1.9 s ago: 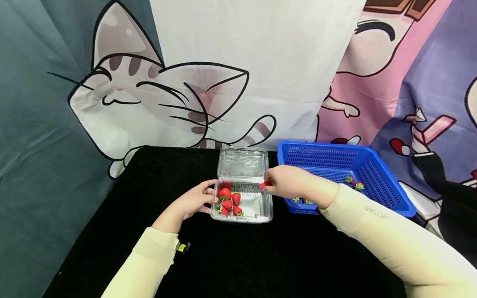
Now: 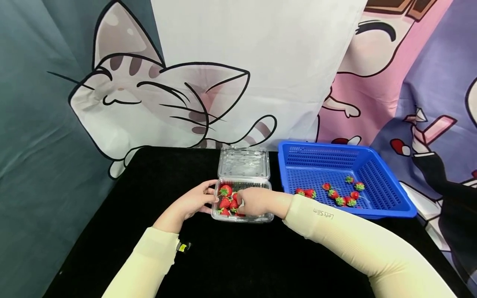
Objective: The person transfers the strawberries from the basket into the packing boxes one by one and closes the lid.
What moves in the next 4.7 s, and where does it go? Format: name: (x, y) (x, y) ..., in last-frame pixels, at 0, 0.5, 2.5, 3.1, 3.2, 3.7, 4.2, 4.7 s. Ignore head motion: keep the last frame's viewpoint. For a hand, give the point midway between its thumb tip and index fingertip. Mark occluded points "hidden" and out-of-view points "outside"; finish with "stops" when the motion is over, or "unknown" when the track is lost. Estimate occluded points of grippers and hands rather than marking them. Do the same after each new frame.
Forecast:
red strawberry: (300, 192) hidden hidden (293, 165) (285, 167) (249, 203) (244, 207) (243, 206)
right hand: (238, 209) (250, 185) unknown

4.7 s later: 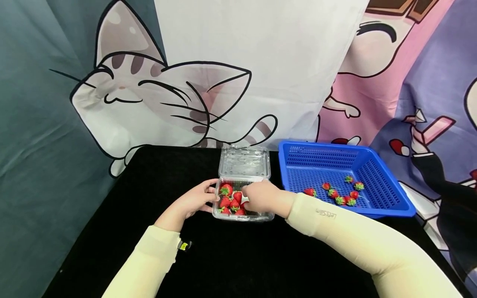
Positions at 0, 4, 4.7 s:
red strawberry: (359, 186) (330, 167) (260, 198)
right hand: (246, 204) (324, 172) (262, 202)

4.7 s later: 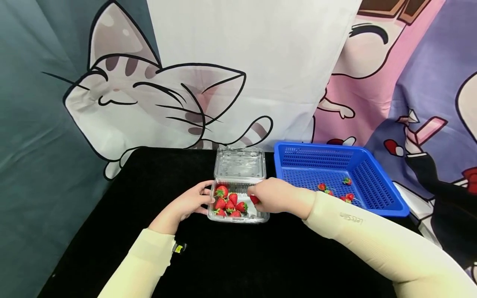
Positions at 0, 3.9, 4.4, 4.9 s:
red strawberry: (255, 199) (252, 215) stops
small red strawberry: (350, 196) hidden (351, 197) (344, 175)

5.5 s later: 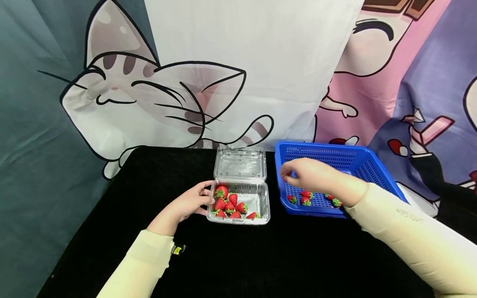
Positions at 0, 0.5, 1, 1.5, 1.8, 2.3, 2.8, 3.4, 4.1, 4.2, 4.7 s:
small red strawberry: (286, 176) (252, 199) (250, 206) stops
small red strawberry: (323, 187) (323, 187) (323, 187) (323, 187) (323, 187) (322, 187) (322, 188) (322, 187) (317, 171) (313, 168) (281, 164)
right hand: (283, 180) (252, 200) (249, 203) (261, 182) (297, 170) (323, 185) (323, 189) (324, 189) (317, 175) (313, 170) (281, 167)

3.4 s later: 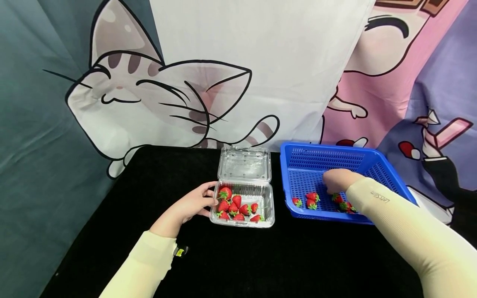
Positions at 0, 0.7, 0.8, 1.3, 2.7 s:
small red strawberry: (329, 190) (324, 173) (319, 170) (287, 166) (245, 201)
right hand: (331, 192) (324, 178) (319, 172) (287, 169) (248, 195)

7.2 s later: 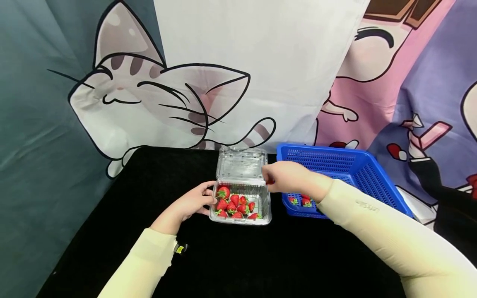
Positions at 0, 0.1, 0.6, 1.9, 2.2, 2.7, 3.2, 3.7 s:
small leafy strawberry: (268, 181) (260, 187) (259, 201) (253, 203) stops
left hand: (215, 191) (215, 191) (215, 191) (213, 195) (213, 196) (214, 203) (213, 203) (215, 179)
right hand: (271, 185) (265, 189) (257, 195) (268, 208) (269, 217) stops

